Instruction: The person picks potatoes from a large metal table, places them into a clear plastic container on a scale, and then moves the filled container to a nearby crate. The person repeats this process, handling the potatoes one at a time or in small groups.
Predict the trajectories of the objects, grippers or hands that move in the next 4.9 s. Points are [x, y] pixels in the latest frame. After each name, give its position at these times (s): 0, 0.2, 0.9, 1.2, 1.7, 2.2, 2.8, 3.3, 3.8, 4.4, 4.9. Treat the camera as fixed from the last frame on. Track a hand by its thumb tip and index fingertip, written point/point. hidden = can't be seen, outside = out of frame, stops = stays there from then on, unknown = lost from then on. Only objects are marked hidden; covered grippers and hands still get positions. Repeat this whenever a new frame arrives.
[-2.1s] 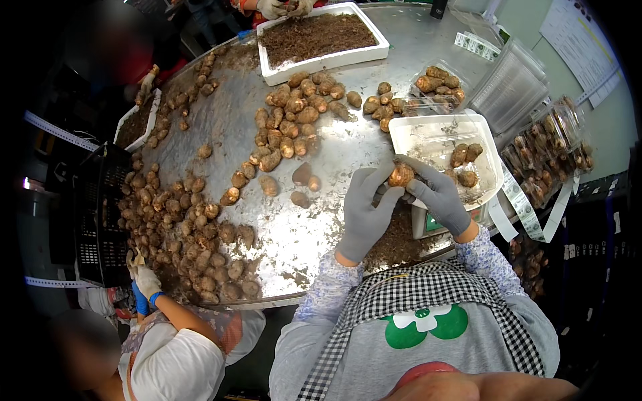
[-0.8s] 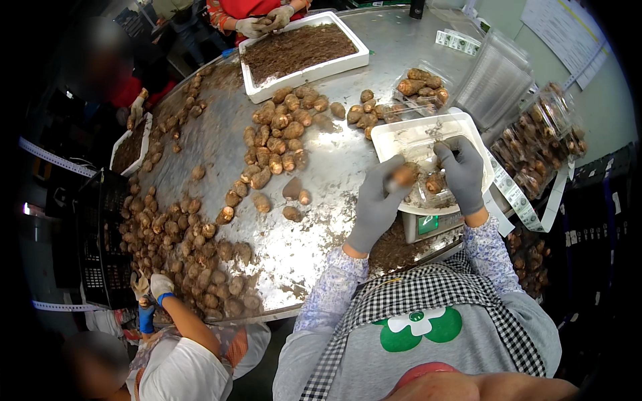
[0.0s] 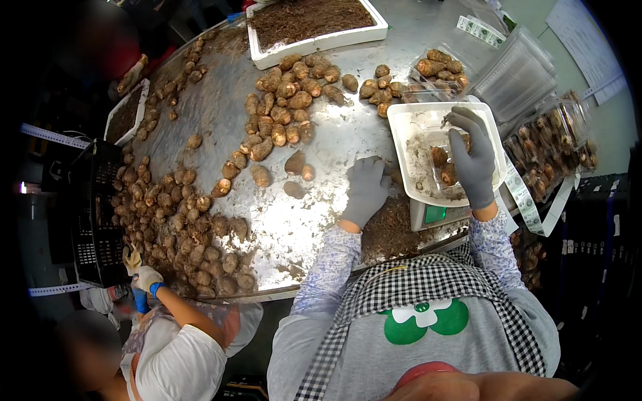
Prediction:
long brown taro: hidden hidden [375, 189] [388, 186] [393, 183] [438, 147] [443, 119] [468, 75] [449, 68] stops
handful of small taros: [381, 90] [381, 90] [381, 90] [381, 90] [381, 90] [381, 90] [381, 90] [381, 90] [381, 90] [379, 97] [318, 160]
left hand: [390, 183]/[387, 169] [395, 184]/[394, 165] [370, 203]/[361, 184] [354, 186]/[344, 170] [387, 191]/[385, 172] [406, 129]/[394, 110] [442, 134]/[431, 89] [368, 114]/[361, 92] [332, 124]/[324, 109] [396, 111]/[397, 103] [337, 165]/[331, 150]
right hand: [453, 134]/[452, 119] [433, 144]/[436, 139] [388, 190]/[380, 177] [398, 201]/[393, 170] [402, 206]/[397, 166] [443, 162]/[448, 134] [454, 131]/[444, 111] [475, 86]/[472, 70] [467, 77]/[462, 70] [469, 80]/[466, 81] [489, 99]/[487, 100]

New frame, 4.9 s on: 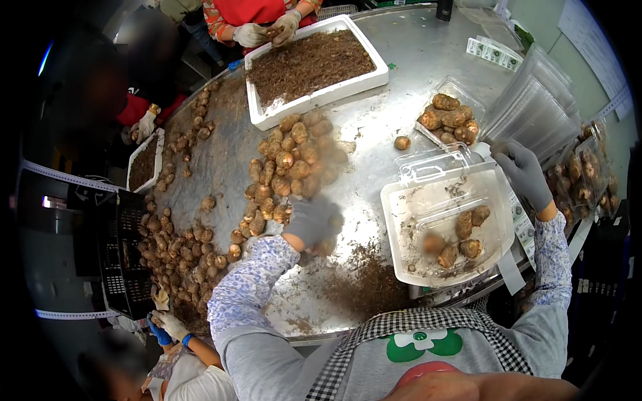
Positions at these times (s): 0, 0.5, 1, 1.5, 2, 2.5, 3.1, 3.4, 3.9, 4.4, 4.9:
small round taro: [402, 142] [371, 142] hidden hidden hidden hidden hidden hidden hidden hidden hidden
oval brown taro: hidden hidden hidden hidden [326, 208] [357, 295] [341, 302] [357, 297] [367, 289] [366, 297] [374, 302]
left hand: [340, 232]/[336, 213] [384, 142]/[383, 134] [327, 211]/[333, 191] [319, 170]/[303, 157] [330, 213]/[323, 206] [360, 304]/[357, 274] [342, 311]/[335, 297] [338, 294]/[339, 286] [360, 298]/[359, 277] [362, 309]/[361, 291] [339, 280]/[336, 278]
right hand: [499, 157]/[497, 156] [512, 179]/[510, 177] [489, 213]/[489, 206] [445, 266]/[442, 256] [410, 355]/[408, 342] [368, 311]/[365, 289] [359, 293]/[367, 295] [362, 304]/[362, 290] [375, 304]/[374, 280] [377, 301]/[370, 287] [381, 315]/[379, 292]

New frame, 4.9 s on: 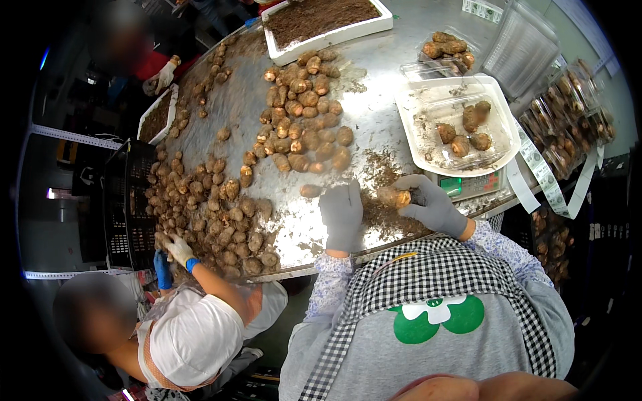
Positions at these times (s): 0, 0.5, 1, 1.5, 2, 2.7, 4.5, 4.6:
oval brown taro: [393, 197] [395, 192] [391, 187] [386, 188] [405, 187] [408, 188] [414, 198] [414, 198]
left hand: [354, 190]/[351, 189] [378, 185]/[374, 180] [385, 190]/[380, 174] [373, 194]/[374, 176] [374, 176]/[370, 164] [388, 179]/[391, 171] [397, 199]/[398, 193] [398, 198]/[399, 192]
right hand: [402, 213]/[398, 187] [403, 210]/[402, 187] [408, 197]/[404, 179] [404, 201]/[398, 171] [416, 185]/[395, 184] [417, 189]/[397, 185] [420, 195]/[405, 189] [419, 198]/[405, 190]

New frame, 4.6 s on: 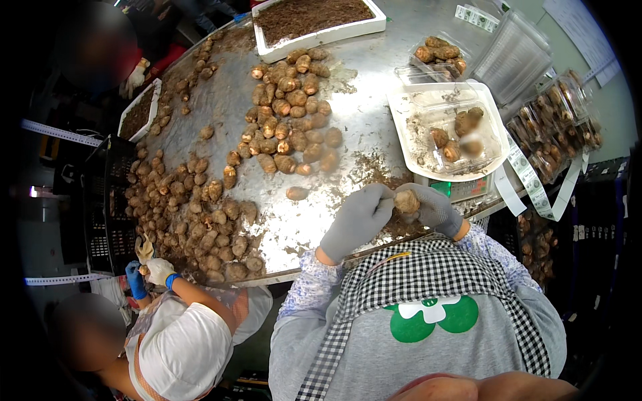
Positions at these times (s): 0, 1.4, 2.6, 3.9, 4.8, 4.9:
oval brown taro: [405, 202] [410, 198] [455, 132] stops
large oblong taro: [329, 160] [329, 160] [330, 158] [358, 188] [436, 45] [442, 47]
left hand: [390, 202]/[391, 195] [377, 202]/[377, 207] [332, 169]/[317, 154] [366, 202]/[346, 178] [351, 158]/[355, 149] [348, 161]/[353, 154]
right hand: [410, 201]/[396, 194] [415, 185]/[392, 200] [381, 204]/[372, 196] [385, 172]/[378, 175] [430, 66]/[436, 65] [443, 49]/[450, 51]

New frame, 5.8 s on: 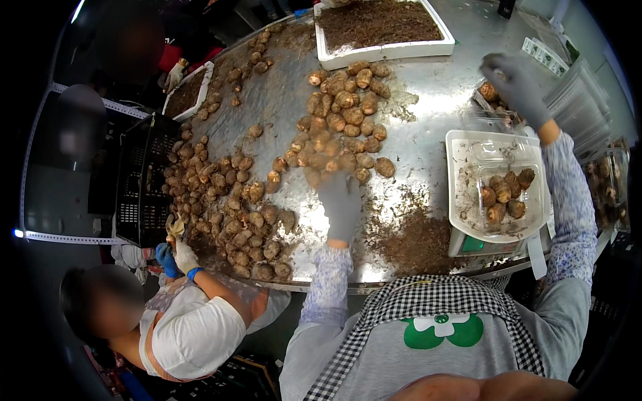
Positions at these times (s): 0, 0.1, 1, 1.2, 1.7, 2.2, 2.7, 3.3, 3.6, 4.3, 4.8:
plump pale-tipped taro: hidden hidden [390, 212] [390, 211] [412, 212] [538, 194] [532, 193] stops
oblong brown taro: hidden hidden [346, 193] [346, 193] [346, 193] [346, 193] [360, 191] [464, 213] [517, 215] stops
small tapered taro: [338, 214] [338, 214] [338, 214] [338, 214] [338, 214] [338, 214] hidden hidden hidden [386, 242] [402, 213]
small brown taro: hidden hidden [351, 211] [351, 211] [351, 211] [351, 211] [351, 211] [351, 211] [351, 210] [395, 220] hidden
left hand: [358, 181]/[352, 172] [359, 173]/[352, 163] [385, 225]/[381, 194] [384, 225]/[383, 194] [407, 222]/[407, 194] [374, 208]/[370, 198] [365, 199]/[355, 181] [366, 209]/[358, 191] [351, 216]/[348, 196] [383, 211]/[408, 217] [409, 214]/[412, 191]
right hand: [486, 76]/[488, 73] [459, 125]/[468, 124] [410, 215]/[399, 203] [412, 217]/[403, 205] [412, 228]/[418, 203] [537, 192]/[542, 185] [415, 217]/[414, 197] [460, 228]/[473, 196] [515, 213]/[524, 193] [412, 229]/[410, 198] [423, 244]/[423, 240]

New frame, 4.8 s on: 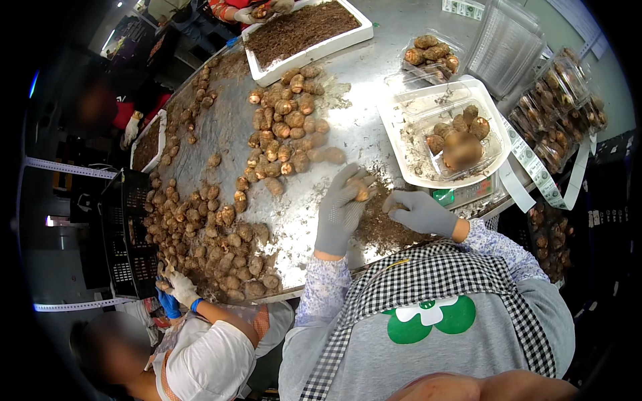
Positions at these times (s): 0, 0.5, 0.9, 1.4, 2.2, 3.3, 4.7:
small tapered taro: [358, 189] [431, 141] stops
large round taro: hidden hidden hidden [331, 173] [358, 206] [370, 196] [375, 203]
left hand: [363, 187]/[360, 166] [421, 135]/[423, 117] [311, 161]/[294, 145] [335, 183]/[327, 162] [367, 222]/[355, 194] [352, 213]/[350, 202] [341, 208]/[341, 216]
right hand: [389, 213]/[389, 210] [388, 219]/[383, 214] [393, 214]/[381, 208] [377, 197]/[371, 190] [372, 205]/[373, 196] [374, 204]/[370, 179] [392, 198]/[363, 198]

